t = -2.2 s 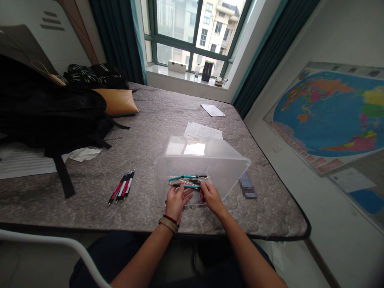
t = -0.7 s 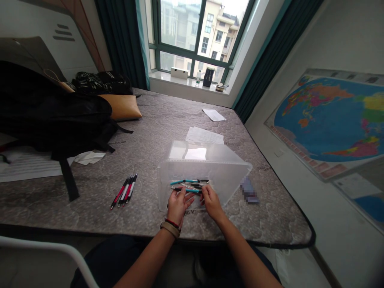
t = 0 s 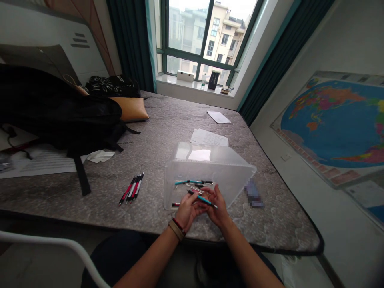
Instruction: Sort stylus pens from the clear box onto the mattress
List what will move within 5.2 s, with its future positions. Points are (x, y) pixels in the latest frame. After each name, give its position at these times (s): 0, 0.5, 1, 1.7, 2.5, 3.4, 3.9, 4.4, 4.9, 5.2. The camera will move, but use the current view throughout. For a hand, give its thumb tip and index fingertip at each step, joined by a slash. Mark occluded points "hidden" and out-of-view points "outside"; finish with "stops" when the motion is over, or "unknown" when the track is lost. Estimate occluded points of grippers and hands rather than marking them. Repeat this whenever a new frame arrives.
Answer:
teal stylus pen with black grip: (203, 199) (138, 230) (117, 199) (120, 197) hidden (118, 193) stops
red stylus pen barrel: (177, 205) (177, 205) (177, 205) (177, 205) (177, 205) (185, 208) (186, 199) (190, 207) (188, 201) (186, 197)
left hand: (200, 194)/(200, 195) (149, 230)/(151, 222) (130, 191)/(125, 189) (127, 187)/(128, 185) (136, 193)/(137, 183) (190, 211)/(194, 210) (197, 205)/(195, 202) (196, 213)/(196, 210) (192, 205)/(191, 203) (190, 202)/(188, 200)
right hand: (214, 185)/(201, 190) (202, 190)/(198, 195) (209, 214)/(206, 220) (212, 220)/(210, 223) (213, 221)/(211, 223) (212, 222)/(210, 223) (212, 222)/(210, 223) (210, 222)/(209, 223) (211, 194)/(208, 191) (202, 191)/(200, 189)

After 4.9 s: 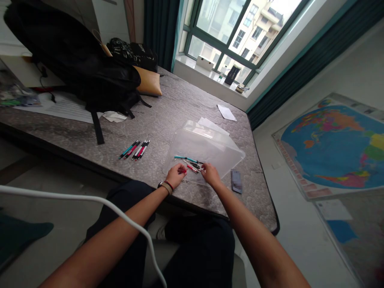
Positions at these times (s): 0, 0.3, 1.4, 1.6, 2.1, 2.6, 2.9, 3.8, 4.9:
red stylus pen barrel: (183, 171) (181, 167) (176, 158) (176, 159) (179, 159) (185, 165) (185, 167) (187, 170) (185, 166)
left hand: (187, 173)/(186, 171) (186, 170)/(185, 168) (177, 160)/(179, 156) (178, 160)/(180, 157) (182, 161)/(182, 159) (188, 166)/(188, 163) (188, 167)/(189, 165) (189, 172)/(191, 171) (190, 167)/(192, 167)
right hand: (203, 170)/(202, 168) (196, 166)/(195, 166) (191, 160)/(190, 160) (187, 160)/(186, 160) (183, 164)/(183, 163) (191, 161)/(190, 160) (191, 164)/(190, 164) (190, 160)/(189, 160) (191, 168)/(189, 169)

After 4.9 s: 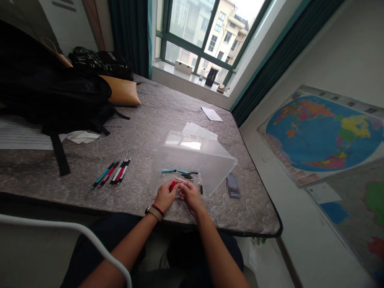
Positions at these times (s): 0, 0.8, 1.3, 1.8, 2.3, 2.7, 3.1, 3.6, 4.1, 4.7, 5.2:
red stylus pen barrel: (173, 185) (179, 188) (182, 192) (181, 192) (177, 186) (173, 184) (174, 181) (171, 180) (170, 179) (173, 181) (177, 182)
left hand: (179, 185)/(182, 183) (183, 190)/(184, 188) (182, 195)/(186, 191) (182, 194)/(185, 192) (183, 187)/(183, 181) (179, 182)/(179, 180) (178, 178)/(179, 179) (176, 178)/(176, 179) (175, 178)/(176, 180) (179, 181)/(179, 182) (181, 184)/(180, 184)
right hand: (181, 185)/(179, 186) (188, 188)/(187, 189) (185, 194)/(184, 194) (184, 194)/(183, 193) (194, 187)/(190, 188) (190, 186)/(189, 182) (183, 179)/(181, 179) (180, 180)/(180, 179) (185, 173)/(182, 170) (191, 169)/(188, 167) (183, 178)/(179, 182)

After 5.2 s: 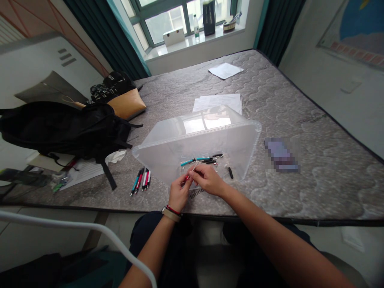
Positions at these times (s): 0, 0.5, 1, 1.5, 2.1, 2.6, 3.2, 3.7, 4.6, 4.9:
red stylus pen barrel: (187, 177) (180, 176) (186, 180) (189, 185) (188, 184) (187, 182) (186, 183) (186, 182) (184, 179) (184, 180)
left hand: (193, 178)/(196, 176) (186, 174)/(190, 171) (186, 175)/(193, 179) (190, 178)/(195, 183) (190, 177)/(195, 183) (187, 175)/(193, 181) (186, 175)/(191, 180) (187, 175)/(192, 181) (190, 176)/(191, 176) (190, 177)/(192, 177)
right hand: (190, 173)/(188, 177) (201, 163)/(196, 159) (207, 167)/(206, 166) (200, 166)/(198, 164) (197, 165)/(197, 164) (188, 159)/(186, 158) (187, 160)/(187, 160) (187, 160)/(187, 160) (185, 168)/(183, 168) (184, 168)/(183, 168)

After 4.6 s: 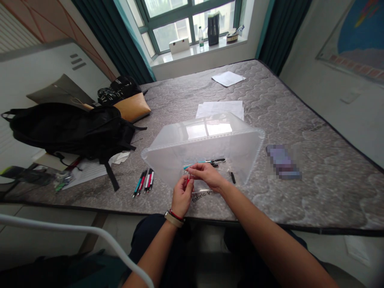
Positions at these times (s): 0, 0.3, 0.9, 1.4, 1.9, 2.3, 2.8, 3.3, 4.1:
black pen grip section: hidden hidden hidden hidden (205, 159) (200, 161) (197, 165) (191, 172) (192, 173)
right hand: (189, 171)/(187, 171) (189, 171)/(187, 171) (210, 155)/(208, 156) (214, 166)/(210, 165) (206, 160)/(201, 157) (202, 164)/(199, 162) (197, 167)/(195, 166) (191, 175)/(189, 174) (191, 176)/(191, 174)

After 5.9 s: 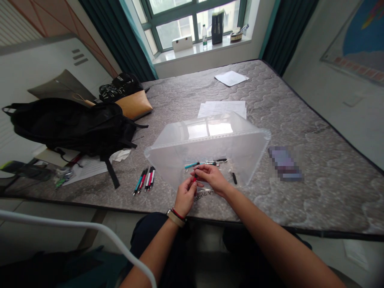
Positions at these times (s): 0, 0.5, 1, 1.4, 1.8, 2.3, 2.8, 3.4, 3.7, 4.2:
right hand: (197, 172)/(195, 170) (196, 172)/(193, 171) (206, 161)/(200, 163) (235, 150)/(224, 153) (215, 159)/(213, 156) (215, 164)/(213, 161) (214, 163)/(212, 163) (211, 165)/(210, 164) (206, 168)/(206, 166) (209, 167)/(206, 168)

